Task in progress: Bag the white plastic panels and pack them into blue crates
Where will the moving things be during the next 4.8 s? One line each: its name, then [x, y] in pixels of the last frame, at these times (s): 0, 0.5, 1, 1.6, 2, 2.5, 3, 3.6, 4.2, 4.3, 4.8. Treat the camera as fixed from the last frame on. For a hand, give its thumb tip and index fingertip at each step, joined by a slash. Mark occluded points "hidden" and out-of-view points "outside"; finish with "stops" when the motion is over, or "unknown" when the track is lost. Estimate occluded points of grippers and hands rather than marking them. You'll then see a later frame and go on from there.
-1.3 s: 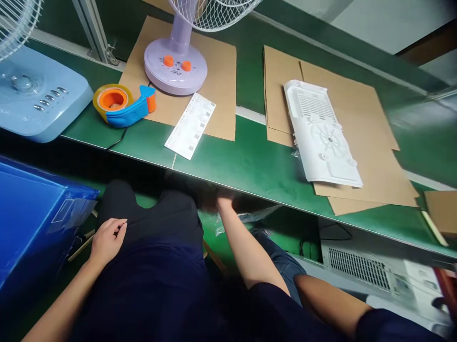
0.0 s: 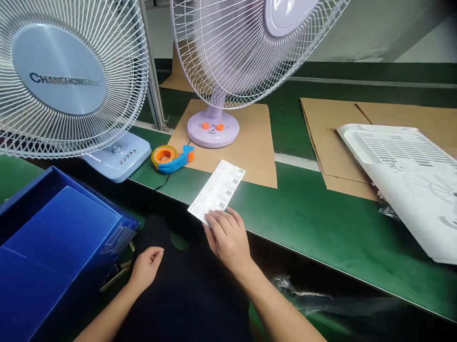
strip of white QR labels: [217, 192] [215, 246] [199, 264] [184, 267] [183, 265] [188, 253] [222, 179] [237, 173] [237, 163] [238, 161] [242, 160]
left hand: [163, 251]/[164, 252] [168, 242]/[174, 232] [177, 277]/[189, 281] [172, 267]/[180, 273] [172, 285]/[177, 282] [122, 248]/[134, 241] [172, 225]/[182, 217] [188, 226]/[187, 211] [186, 200]/[182, 201] [185, 194]/[181, 194] [179, 182]/[178, 181]
right hand: [208, 223]/[203, 216] [243, 236]/[230, 240] [221, 220]/[215, 228] [199, 236]/[195, 234] [188, 245]/[182, 241] [205, 264]/[208, 262] unknown

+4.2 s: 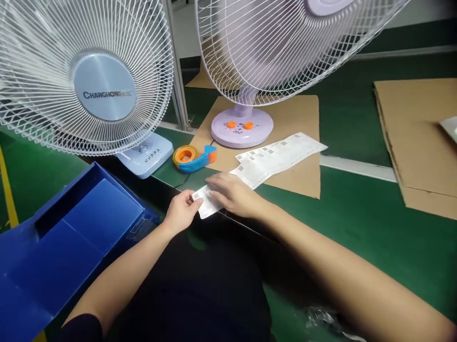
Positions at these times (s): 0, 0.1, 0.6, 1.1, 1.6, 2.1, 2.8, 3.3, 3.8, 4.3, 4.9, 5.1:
strip of white QR labels: [264, 165] [265, 164] [264, 163] [272, 159] [274, 154] [273, 160] [268, 171] [270, 172] [269, 173] [272, 175] stops
left hand: [205, 199]/[200, 200] [204, 193]/[200, 194] [198, 182]/[198, 180] [216, 174]/[211, 171] [228, 174]/[227, 174] [215, 197]/[216, 196] [206, 200]/[204, 202] [205, 199]/[205, 204] [202, 201]/[202, 205] [198, 199]/[209, 206] [196, 202]/[211, 212] [197, 202]/[212, 214]
right hand: [211, 193]/[203, 183] [209, 188]/[202, 178] [214, 184]/[210, 168] [215, 183]/[219, 178] [241, 159]/[242, 168] [221, 176]/[219, 178] [207, 196]/[207, 201] [205, 198]/[207, 202] [205, 194]/[202, 192] [207, 194]/[201, 185] stops

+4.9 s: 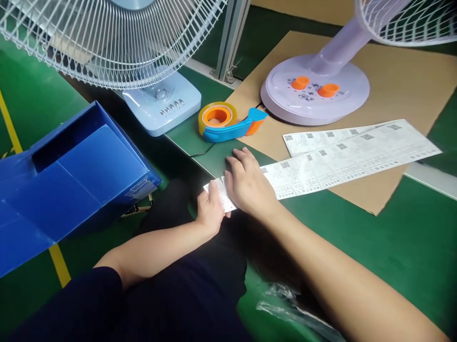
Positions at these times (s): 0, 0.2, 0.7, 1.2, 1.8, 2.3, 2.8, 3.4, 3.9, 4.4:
strip of white QR labels: [328, 163] [324, 164] [323, 166] [338, 161] [248, 184] stops
single white QR label: hidden hidden hidden [154, 197] [154, 218] [141, 219] [129, 198] [134, 197] [133, 196] [127, 190]
left hand: [214, 178]/[226, 192] [215, 179]/[226, 193] [216, 180]/[225, 192] [154, 188]/[158, 193] [165, 216]/[167, 216] [155, 217]/[158, 218] [132, 199]/[143, 207] [139, 200]/[141, 204] [135, 196]/[137, 202] [98, 182]/[102, 179]
right hand: [226, 173]/[225, 157] [226, 174]/[224, 158] [226, 173]/[223, 161] [225, 173]/[223, 161] [209, 192]/[201, 178] [160, 213]/[163, 215] [144, 190]/[144, 190] [150, 195]/[147, 189] [148, 196]/[148, 187] [164, 203]/[164, 198]

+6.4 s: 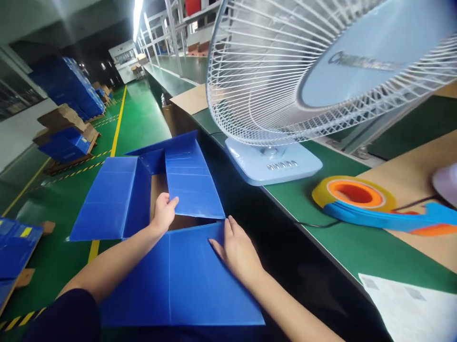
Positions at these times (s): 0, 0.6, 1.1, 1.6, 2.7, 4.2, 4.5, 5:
blue plastic crate: [168, 214] [172, 208] [170, 206] [140, 204] [169, 197] [173, 195] [179, 194] [175, 196]
right hand: [211, 237]/[223, 218] [220, 202]/[219, 208] [218, 197]/[213, 203] [188, 191]/[185, 193] [211, 224]/[216, 213] [205, 217]/[201, 216] [204, 218]/[201, 217] [200, 216]/[201, 215]

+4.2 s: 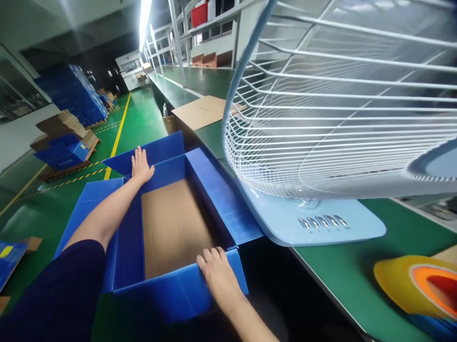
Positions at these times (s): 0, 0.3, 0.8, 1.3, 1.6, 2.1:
blue plastic crate: [168, 228] [175, 223] [171, 224] [165, 217] [162, 221] [165, 228]
left hand: [153, 167]/[143, 150] [157, 163]/[146, 149] [159, 169]/[156, 168] [170, 185]/[167, 176] [187, 252]/[186, 236] [189, 280]/[186, 260]
right hand: [206, 267]/[201, 265] [204, 267]/[201, 265] [200, 264]/[201, 262] [199, 259]/[198, 256] [197, 269]/[197, 250] outside/[256, 340]

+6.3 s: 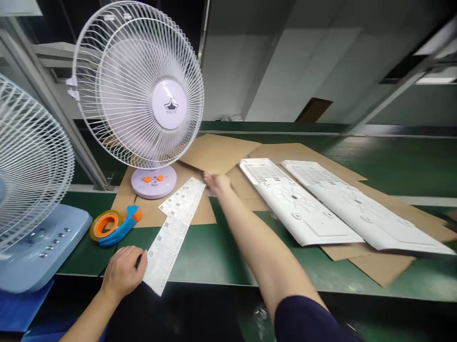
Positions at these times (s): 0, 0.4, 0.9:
brown cardboard sheet: [218, 153] [206, 156] [204, 157]
right hand: [212, 168]/[211, 169] [207, 177]/[208, 179] [318, 233]/[330, 234]

